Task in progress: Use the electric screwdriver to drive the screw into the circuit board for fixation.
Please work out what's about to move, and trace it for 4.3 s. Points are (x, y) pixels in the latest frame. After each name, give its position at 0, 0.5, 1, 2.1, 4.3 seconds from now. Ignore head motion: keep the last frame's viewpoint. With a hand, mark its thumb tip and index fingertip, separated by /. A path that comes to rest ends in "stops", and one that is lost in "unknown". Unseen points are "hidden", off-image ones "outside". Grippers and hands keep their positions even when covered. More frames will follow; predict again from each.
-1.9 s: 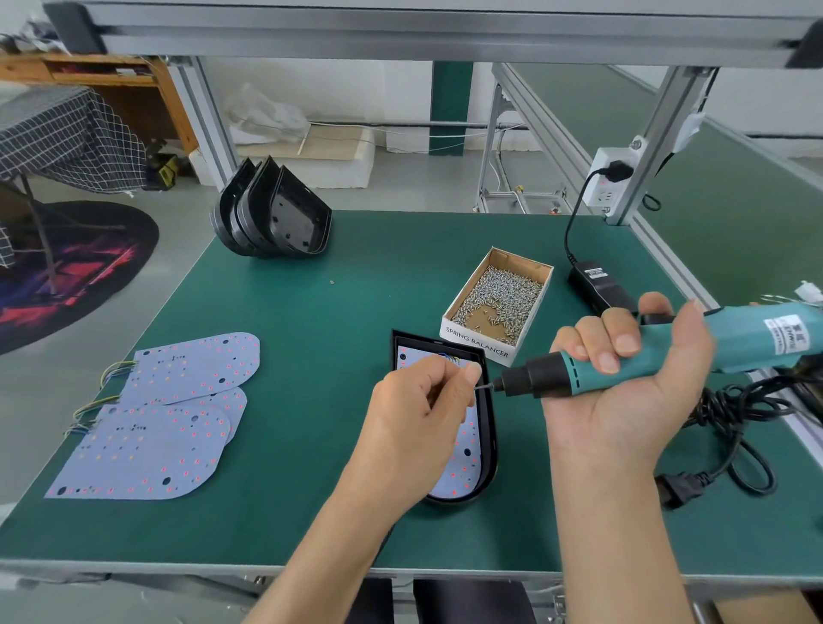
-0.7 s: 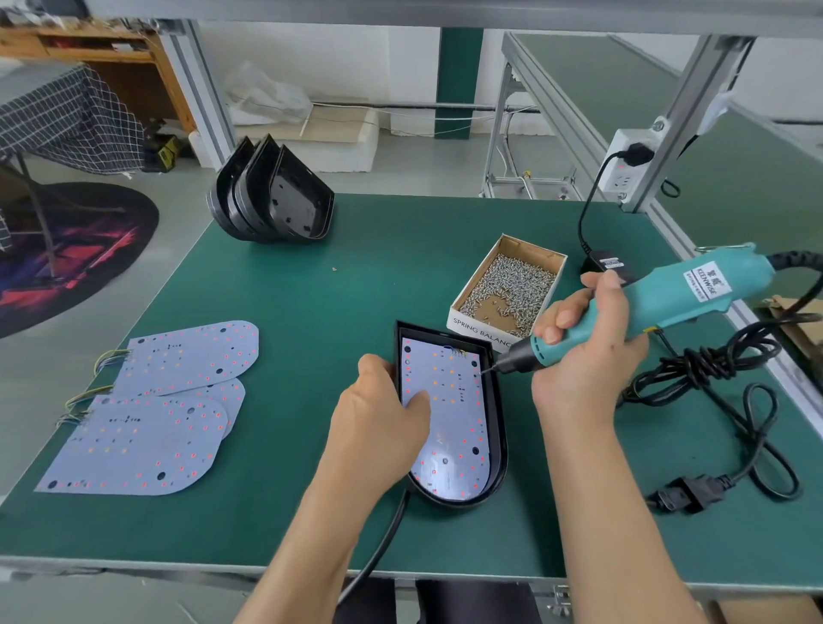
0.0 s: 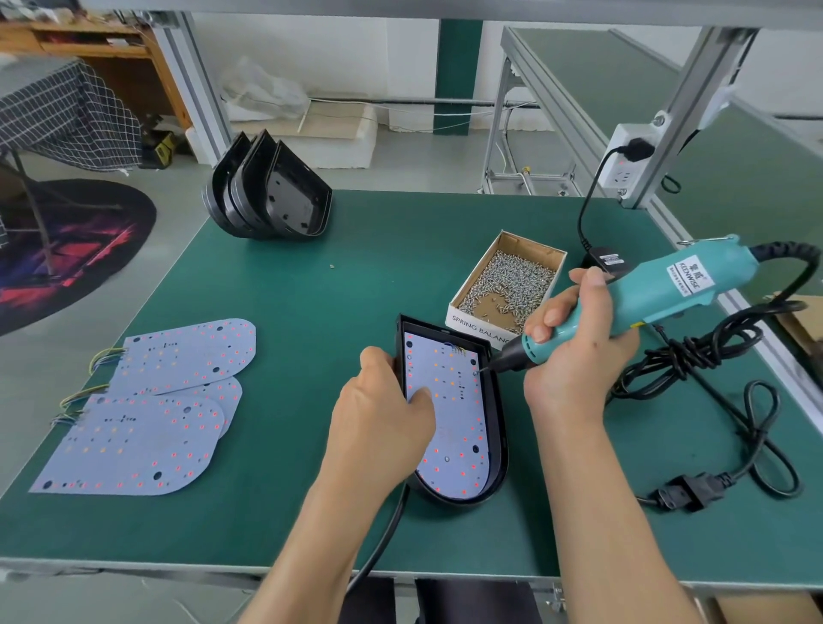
teal electric screwdriver: (634, 301) (635, 302) (627, 301) (670, 283) (574, 432)
black casing with fitted circuit board: (450, 412) (450, 410) (450, 409) (447, 411) (61, 44)
left hand: (418, 383)/(396, 379) (418, 383)/(395, 377) (418, 383)/(395, 379) (415, 385)/(391, 379) outside
right hand: (584, 273)/(571, 286) (580, 278)/(577, 301) (572, 278)/(573, 291) (634, 240)/(613, 263) (416, 558)/(396, 548)

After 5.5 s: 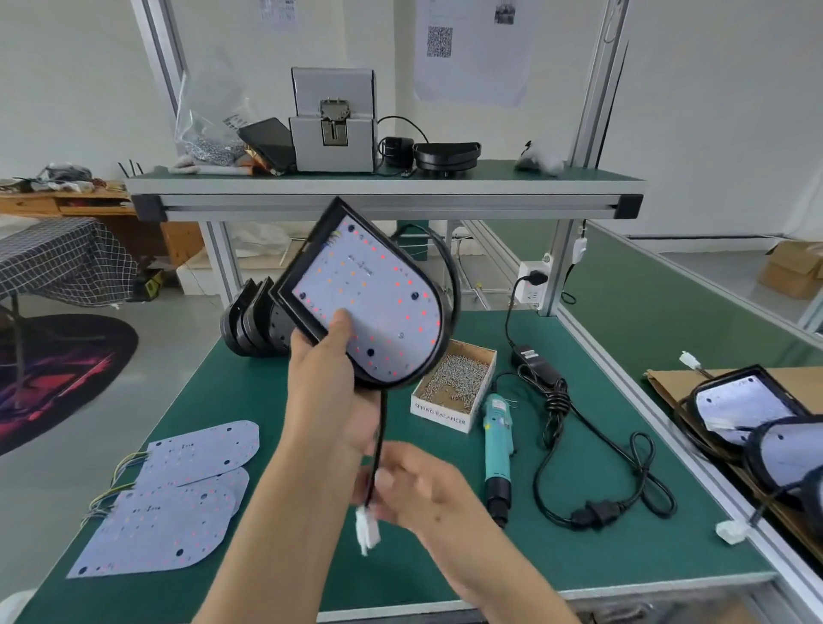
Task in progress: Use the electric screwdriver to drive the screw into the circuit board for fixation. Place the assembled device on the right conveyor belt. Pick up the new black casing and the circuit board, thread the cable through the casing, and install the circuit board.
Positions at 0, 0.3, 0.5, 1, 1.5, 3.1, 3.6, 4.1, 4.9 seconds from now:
black casing with fitted circuit board: (364, 296) (381, 336) (438, 411) (647, 483) hidden hidden hidden hidden hidden
black plastic casing: (282, 322) (282, 322) (282, 322) (282, 322) (282, 322) (282, 322) (282, 322) (289, 312) (329, 327)
left hand: (346, 313)/(338, 298) (351, 323)/(352, 298) (412, 379)/(426, 359) (609, 429)/(612, 416) unknown
right hand: (381, 466)/(362, 451) (461, 436)/(448, 416) (518, 395)/(488, 416) (692, 465)/(703, 526) unknown

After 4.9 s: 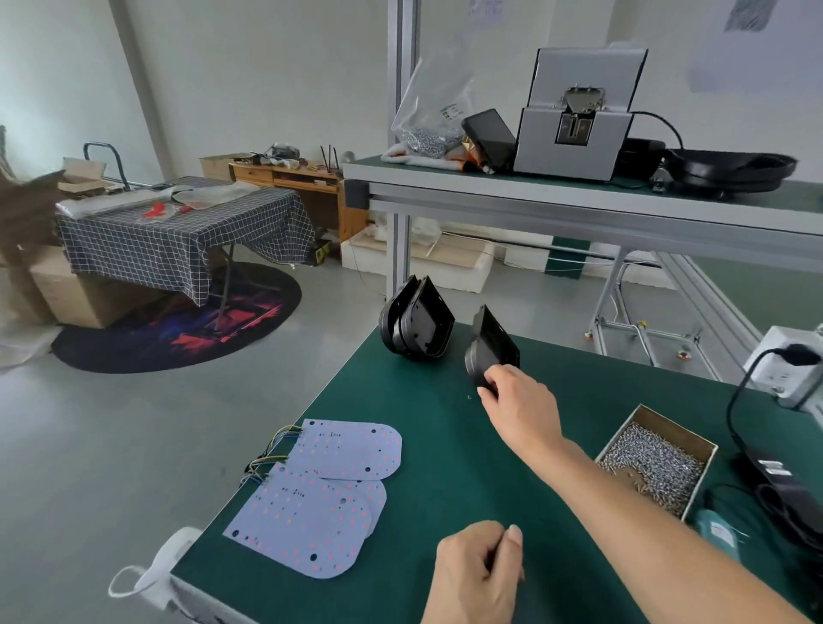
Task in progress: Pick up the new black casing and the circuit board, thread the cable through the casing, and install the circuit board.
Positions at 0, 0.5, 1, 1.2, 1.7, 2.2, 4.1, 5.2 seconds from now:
black plastic casing: (492, 350) (543, 494) (536, 507) (537, 516) stops
white LED circuit board with cable: (347, 449) (347, 449) (347, 449) (347, 449) (344, 447) (354, 444) hidden (629, 587)
left hand: (496, 512)/(486, 559) (472, 503)/(461, 560) (451, 504)/(455, 536) (387, 506)/(373, 483) (374, 561)/(355, 521) (371, 547)/(362, 512) unknown
right hand: (485, 387)/(493, 390) outside/(555, 607) (502, 594)/(507, 570) (441, 503)/(436, 494) (300, 430)/(305, 412) (289, 419)/(291, 425) unknown

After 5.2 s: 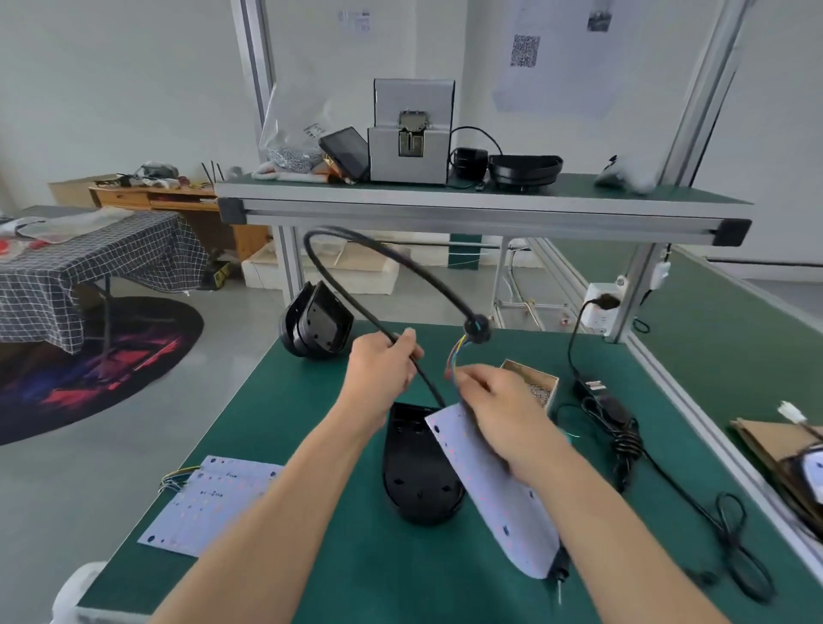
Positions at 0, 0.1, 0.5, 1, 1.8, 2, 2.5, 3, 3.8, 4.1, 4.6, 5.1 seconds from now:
black plastic casing: (422, 463) (422, 463) (422, 463) (436, 457) (439, 449) (438, 440) (435, 418) (472, 352) (462, 385) (453, 399) (446, 412) (454, 400)
white LED circuit board with cable: (495, 491) (483, 503) (500, 497) (513, 483) (516, 494) (513, 507) (543, 531) (537, 499) (560, 494) (508, 501) (498, 514) (485, 510)
left hand: (409, 334)/(416, 360) (426, 343)/(429, 370) (424, 376)/(433, 374) (401, 438)/(388, 435) (411, 415)/(400, 415) (409, 406)/(400, 404) (362, 367)/(392, 370) (398, 440)/(406, 437) (438, 348)/(443, 361) (429, 351)/(436, 363) (435, 368)/(458, 374) (444, 381)/(433, 349)
right hand: (457, 374)/(439, 382) (446, 387)/(434, 385) (443, 389)/(434, 403) (455, 378)/(449, 396) (459, 383)/(445, 391) (450, 393)/(455, 389) (458, 411)/(445, 425) (484, 367)/(468, 375) (486, 356)/(477, 388) (506, 377)/(484, 385) (448, 380)/(450, 352) (454, 362)/(468, 340)

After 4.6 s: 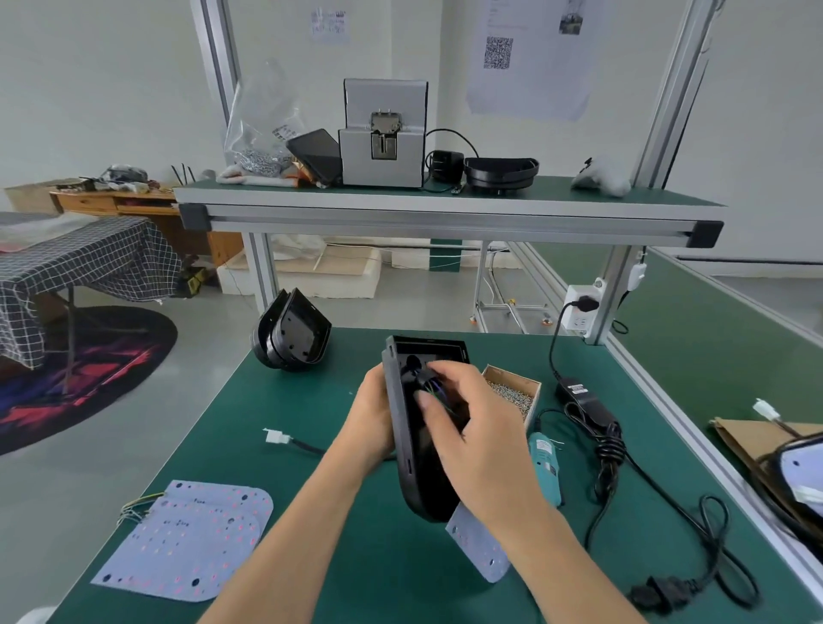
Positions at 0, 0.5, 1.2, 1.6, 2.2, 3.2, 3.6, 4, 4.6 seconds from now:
black plastic casing: (424, 431) (434, 419) (429, 414) (428, 407) (430, 406) (433, 406) (435, 408) (450, 448) (428, 439)
white LED circuit board with cable: (481, 538) (467, 534) (453, 508) (437, 503) (447, 507) (451, 531) (468, 500) (503, 548) (502, 539)
left hand: (414, 380)/(438, 387) (422, 397)/(410, 363) (397, 384)/(404, 352) (393, 383)/(396, 354) (400, 389)/(402, 360) (395, 390)/(398, 362) (382, 379)/(383, 354) (390, 349)/(437, 369) (415, 387)/(437, 396)
right hand: (426, 394)/(428, 364) (432, 376)/(446, 351) (434, 367)/(438, 372) (434, 371)/(430, 351) (433, 369)/(428, 366) (424, 374)/(414, 386) (474, 391)/(466, 387) (483, 401)/(460, 389) (475, 403)/(477, 357)

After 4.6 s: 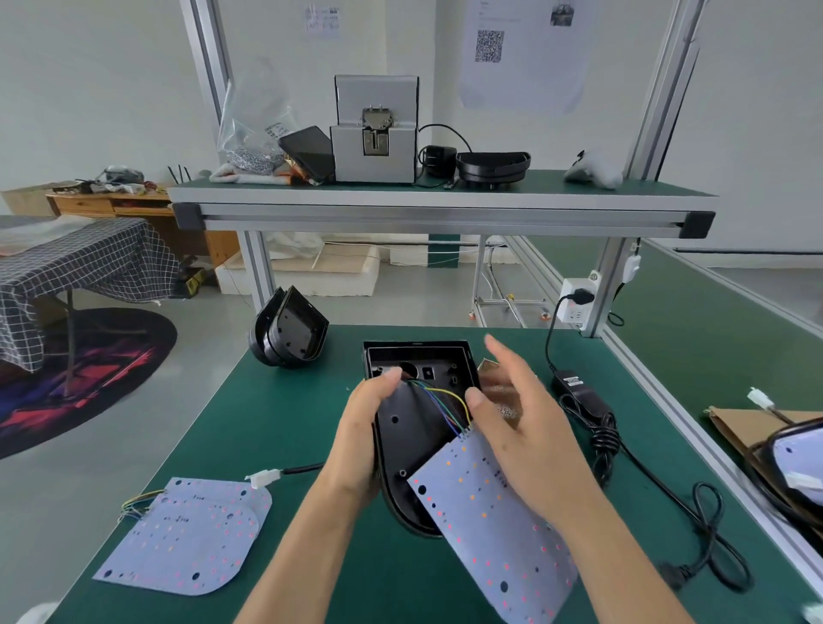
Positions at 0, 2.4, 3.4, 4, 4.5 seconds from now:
black plastic casing: (422, 431) (488, 496) (481, 504) (504, 496) (562, 506)
white LED circuit board with cable: (495, 528) (486, 496) (480, 505) (500, 499) hidden
left hand: (407, 380)/(431, 390) (441, 423)/(483, 435) (457, 443)/(453, 418) (423, 410)/(452, 393) (486, 437)/(472, 397)
right hand: (468, 395)/(469, 350) (486, 425)/(498, 383) (488, 422)/(492, 400) (506, 415)/(506, 397) (558, 424)/(538, 405)

